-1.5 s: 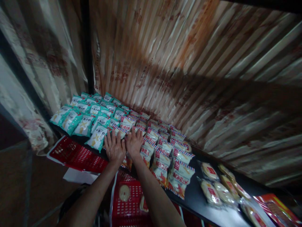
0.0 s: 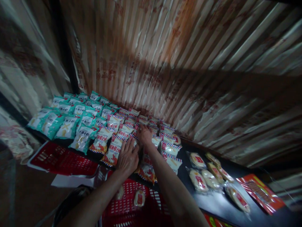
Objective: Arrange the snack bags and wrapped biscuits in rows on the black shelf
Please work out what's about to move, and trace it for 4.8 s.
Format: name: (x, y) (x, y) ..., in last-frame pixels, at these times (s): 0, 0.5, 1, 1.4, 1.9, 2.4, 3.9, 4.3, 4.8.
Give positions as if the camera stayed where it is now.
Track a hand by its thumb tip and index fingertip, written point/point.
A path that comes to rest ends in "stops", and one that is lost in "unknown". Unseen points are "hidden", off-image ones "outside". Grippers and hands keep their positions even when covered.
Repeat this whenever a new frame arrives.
white and orange snack bag with striped edges: (170, 166) (170, 166) (170, 166) (171, 171) (163, 170) (163, 169) (166, 173) stops
white and orange snack bag with striped edges: (148, 166) (152, 166) (148, 161) (151, 164) (150, 163) (150, 164) (148, 158) hidden hidden
left hand: (138, 155)/(139, 146) (149, 163)/(152, 152) (146, 157)/(148, 148) (154, 161)/(155, 149) (154, 162)/(154, 150) (155, 163)/(154, 150) (161, 177)/(165, 163) (161, 178)/(165, 161) (161, 178)/(164, 161)
right hand: (139, 129)/(139, 126) (157, 162)/(158, 151) (147, 161)/(148, 152) (167, 174)/(173, 163) (174, 163)/(179, 159) (172, 162)/(178, 158) (182, 145)/(170, 142) (180, 139)/(169, 140) (175, 132)/(168, 132)

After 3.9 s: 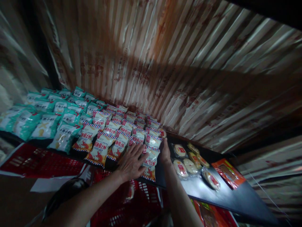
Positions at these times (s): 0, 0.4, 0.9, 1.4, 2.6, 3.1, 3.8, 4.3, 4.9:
left hand: (146, 168)/(150, 155) (146, 169)/(149, 153) (146, 169)/(148, 153) (146, 168)/(146, 155) (146, 168)/(145, 154) (147, 169)/(148, 154) (148, 171)/(151, 154) (148, 174)/(151, 158) (148, 173)/(151, 157)
right hand: (165, 137)/(155, 135) (164, 132)/(154, 133) (158, 126)/(154, 126) (135, 126)/(136, 126) (128, 122)/(129, 124) (157, 134)/(158, 127) (159, 151)/(160, 145) (158, 152)/(160, 145) (159, 148)/(159, 141)

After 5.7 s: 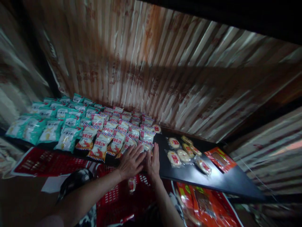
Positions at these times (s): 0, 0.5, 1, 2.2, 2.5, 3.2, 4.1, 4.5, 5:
left hand: (142, 166)/(146, 153) (133, 162)/(135, 151) (132, 163)/(134, 151) (132, 163)/(133, 152) (137, 165)/(140, 154) (139, 162)/(143, 153) stops
right hand: (149, 152)/(155, 144) (142, 160)/(150, 150) unknown

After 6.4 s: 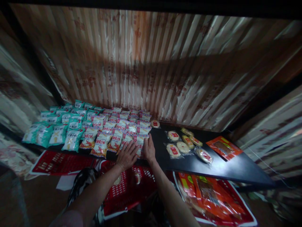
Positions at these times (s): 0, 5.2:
right hand: (147, 138)/(149, 134) (119, 184)/(118, 181)

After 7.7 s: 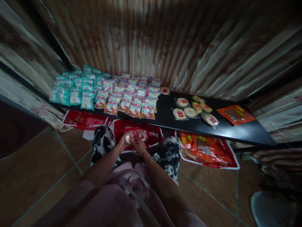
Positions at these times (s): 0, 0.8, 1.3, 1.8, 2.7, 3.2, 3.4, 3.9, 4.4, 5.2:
round wrapped biscuit: (128, 138) (131, 137) (134, 135) (134, 136) (134, 136) (134, 136) (134, 136) (134, 136) (133, 136) (137, 137)
left hand: (127, 133)/(130, 134) (130, 133)/(134, 135) (132, 138)/(131, 136) unknown
right hand: (132, 141)/(133, 138) (129, 141)/(133, 138) (135, 138)/(134, 138) (138, 138)/(138, 133) (138, 138)/(138, 135) (138, 138)/(140, 133) (136, 138)/(137, 134) (133, 140)/(135, 135) (130, 141)/(134, 135) (136, 137)/(135, 137)

